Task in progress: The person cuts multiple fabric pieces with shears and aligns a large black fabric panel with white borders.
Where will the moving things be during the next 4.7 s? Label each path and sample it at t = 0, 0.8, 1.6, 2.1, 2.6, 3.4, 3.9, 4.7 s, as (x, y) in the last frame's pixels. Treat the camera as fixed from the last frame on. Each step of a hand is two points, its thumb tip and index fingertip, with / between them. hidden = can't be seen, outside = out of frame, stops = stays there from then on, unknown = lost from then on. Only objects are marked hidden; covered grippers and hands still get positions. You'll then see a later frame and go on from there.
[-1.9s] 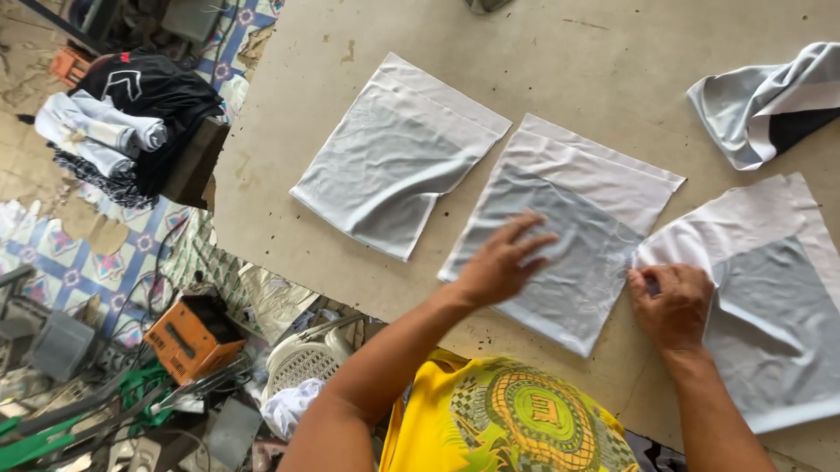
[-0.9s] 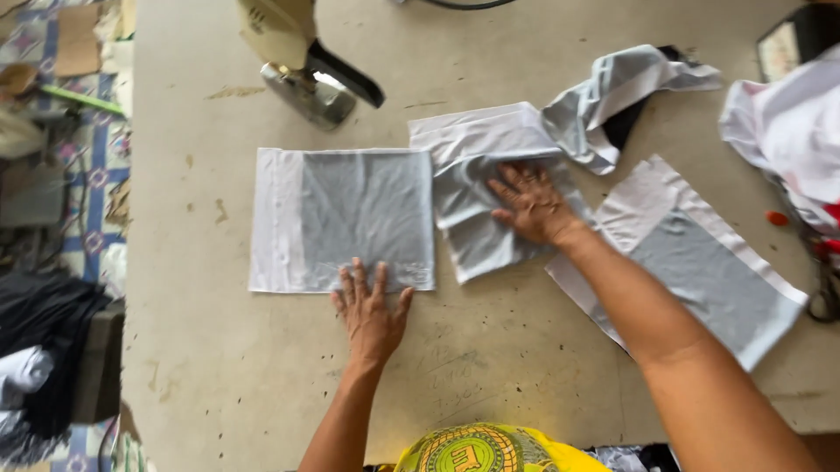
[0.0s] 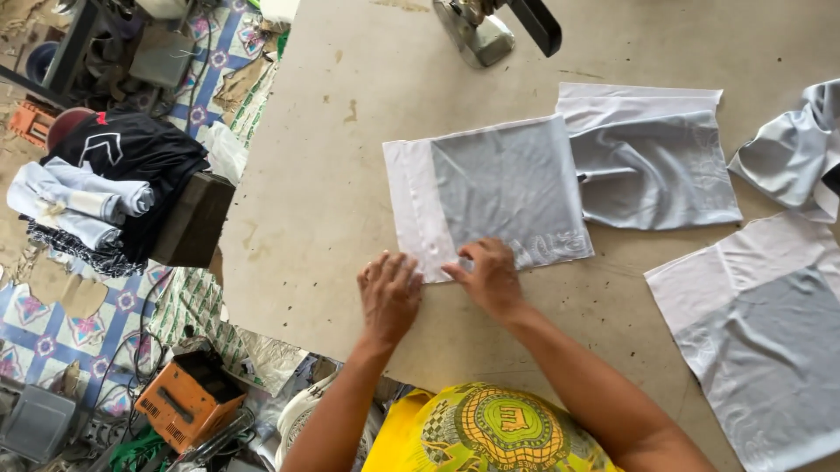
black fabric panel with white borders and grey reverse: (486, 199) (463, 273) (453, 269) (472, 243) (480, 239) (482, 258) stops
black fabric panel with white borders and grey reverse: (647, 157) (647, 157) (647, 157) (647, 157) (647, 157) (563, 135) (528, 117) (551, 119)
left hand: (414, 271)/(412, 259) (326, 273)/(321, 243) (385, 261)/(365, 222) (432, 226)/(412, 185) (416, 249)/(396, 208) (518, 194)/(526, 167) (573, 168)/(573, 164) (585, 129)/(581, 135)
right hand: (451, 263)/(465, 259) (608, 370)/(614, 367) (551, 297)/(576, 273) (597, 214)/(624, 200) (570, 240)/(601, 216) (598, 169)/(595, 153) (643, 167)/(651, 162) (674, 147)/(676, 146)

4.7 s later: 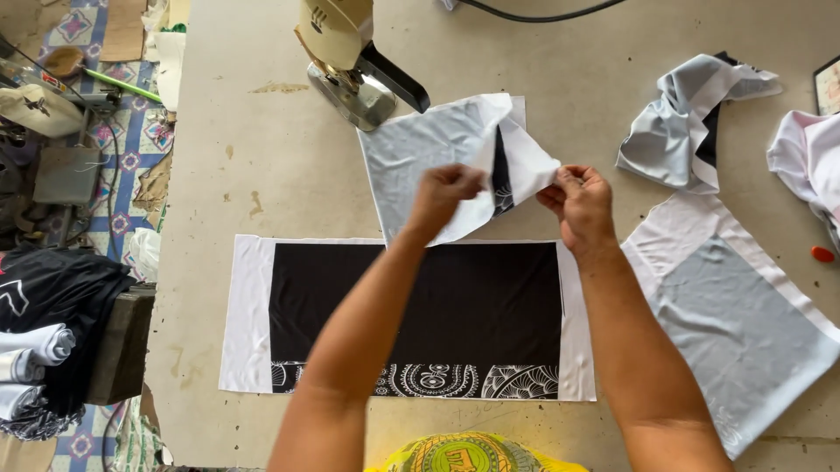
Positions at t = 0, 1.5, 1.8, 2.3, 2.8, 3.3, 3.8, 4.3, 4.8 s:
black fabric panel with white borders and grey reverse: (453, 160) (422, 308) (416, 313) (410, 313) (413, 319) (410, 327) (411, 328) (402, 329) (406, 335)
left hand: (478, 172)/(477, 177) (226, 380)/(222, 387) (227, 376)/(222, 382) (226, 374)/(221, 380) (222, 378)/(216, 390) (207, 380)/(203, 391) (220, 383)/(215, 393) (228, 385)/(217, 386) (229, 382)/(218, 385)
right hand: (561, 168)/(564, 167) (620, 374)/(623, 369) (616, 386)/(618, 381) (608, 386)/(612, 382) (611, 387)/(614, 385) (611, 386)/(615, 385) (609, 384)/(613, 384) (614, 389)/(618, 387) (613, 395)/(620, 392)

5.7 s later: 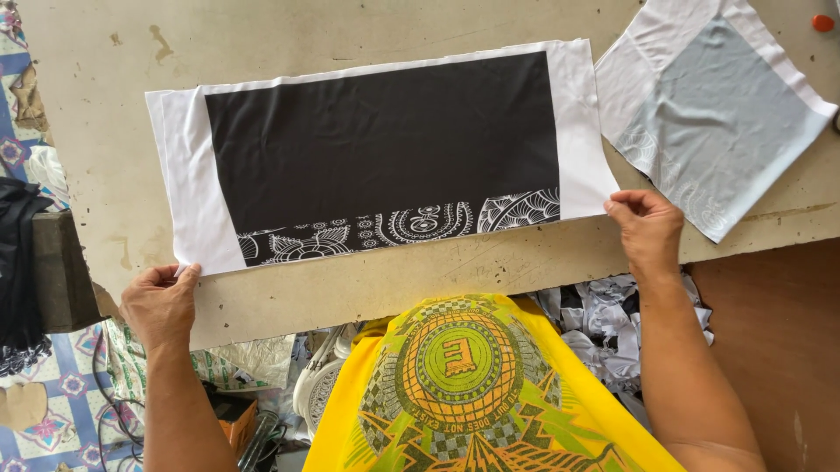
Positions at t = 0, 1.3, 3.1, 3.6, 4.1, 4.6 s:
black fabric panel with white borders and grey reverse: (387, 157) (401, 148) (398, 189) stops
black fabric panel with wide white borders and a smudged corner: (711, 115) (711, 115) outside (525, 86) (382, 55) (384, 128)
left hand: (196, 264)/(186, 270) (204, 135)/(211, 100) (762, 98)/(744, 114) outside outside (179, 231)/(172, 236)
right hand: (605, 202)/(611, 197) (567, 141)/(561, 103) outside outside (783, 84)/(778, 57) (585, 165)/(591, 165)

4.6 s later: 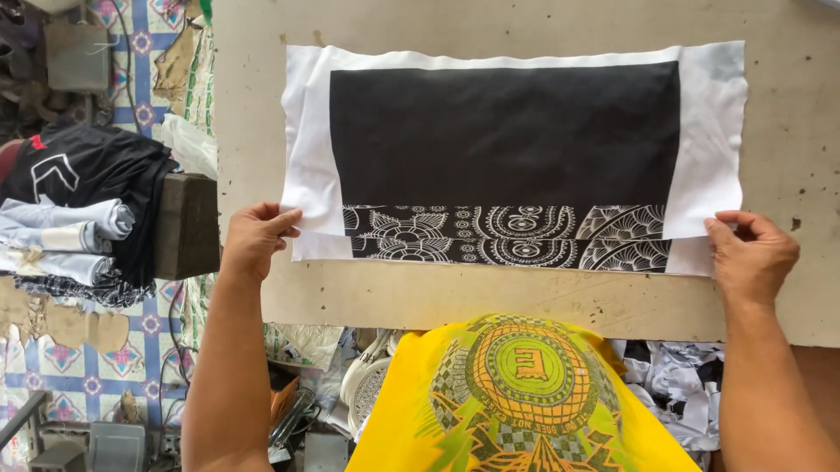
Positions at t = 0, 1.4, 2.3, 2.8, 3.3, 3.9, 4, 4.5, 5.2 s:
black fabric panel with wide white borders and a smudged corner: (509, 147) (508, 179) (517, 174) (511, 174) (527, 180) (524, 178) stops
left hand: (301, 212)/(294, 215) (294, 234)/(283, 236) (307, 238)/(299, 244) (307, 241)/(298, 244) (328, 183)/(348, 156) (347, 144)/(341, 119) (355, 143)/(341, 121) (386, 170)/(381, 146) (474, 180)/(470, 163)
right hand: (710, 216)/(717, 217) (708, 257)/(711, 257) (715, 262)/(720, 260) (708, 260)/(712, 261) (664, 252)/(678, 232) (666, 256)/(676, 235) (668, 256)/(676, 233) (764, 111)/(757, 110) unknown

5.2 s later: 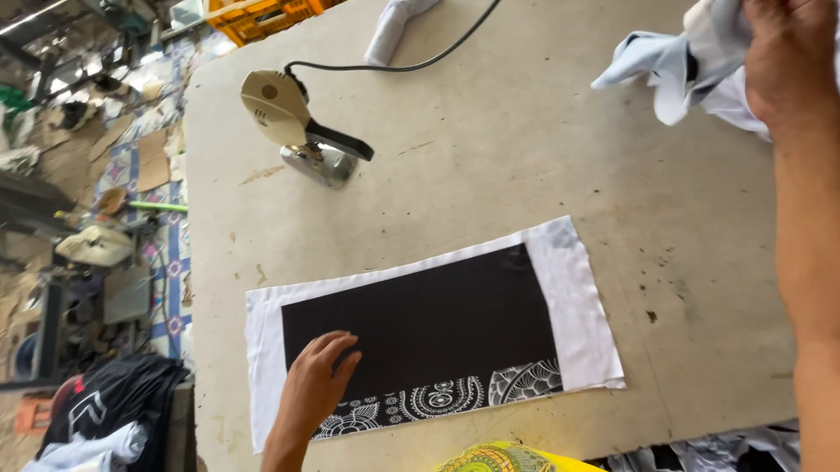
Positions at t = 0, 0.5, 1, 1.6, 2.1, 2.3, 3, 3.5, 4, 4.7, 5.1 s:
black fabric panel with wide white borders and a smudged corner: (420, 338) (420, 338) (420, 338) (420, 338) (420, 338) (420, 338) (420, 338) (420, 338) (420, 338) (420, 338) (546, 298)
shorter black patterned fabric piece with thin white edges: (618, 211) (663, 378) (477, 386) (501, 380) (437, 428) (387, 363) (360, 323) (382, 327) (386, 335) (387, 345) (389, 329)
left hand: (359, 356)/(358, 341) outside/(598, 341) (421, 435)/(421, 419) (406, 459)/(407, 452) (309, 422)/(301, 399) (244, 339)/(248, 329) (286, 402)/(289, 391) (311, 409)/(314, 405) (312, 423)/(317, 419) (318, 426)/(309, 408) (358, 395)/(343, 353)

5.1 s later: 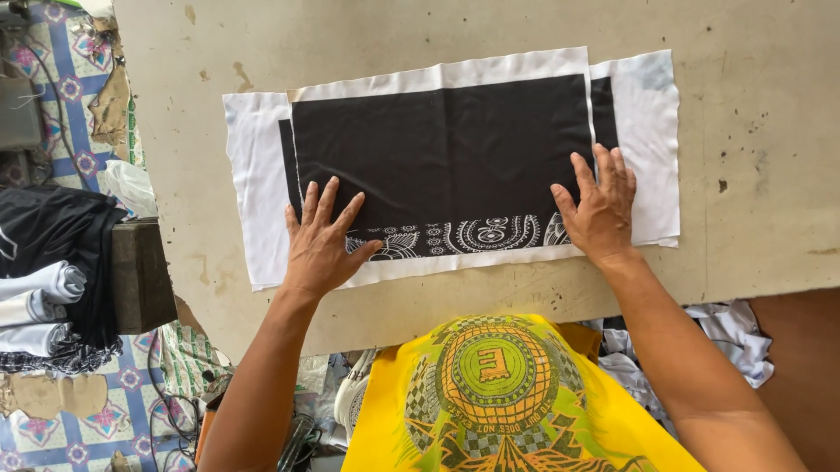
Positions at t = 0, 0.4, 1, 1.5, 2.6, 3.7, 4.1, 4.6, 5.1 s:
black fabric panel with wide white borders and a smudged corner: (643, 147) (655, 38) (463, 93) stops
shorter black patterned fabric piece with thin white edges: (446, 164) (455, 77) (459, 61) (456, 259) (478, 222) (480, 225) (479, 255) (491, 261) (473, 280)
left hand: (382, 244)/(363, 196) (390, 164)/(368, 114) (408, 140)/(389, 81) (469, 337)/(515, 316) (396, 281)/(410, 277) (409, 314)/(415, 316) (434, 357)/(426, 350) (503, 286)/(481, 250) (506, 272)/(474, 243)
right hand: (556, 186)/(576, 156) (565, 97)/(585, 69) outside (565, 288)/(563, 274) (576, 210)/(583, 214) (608, 253)/(597, 250) (611, 282)/(597, 273) outside outside

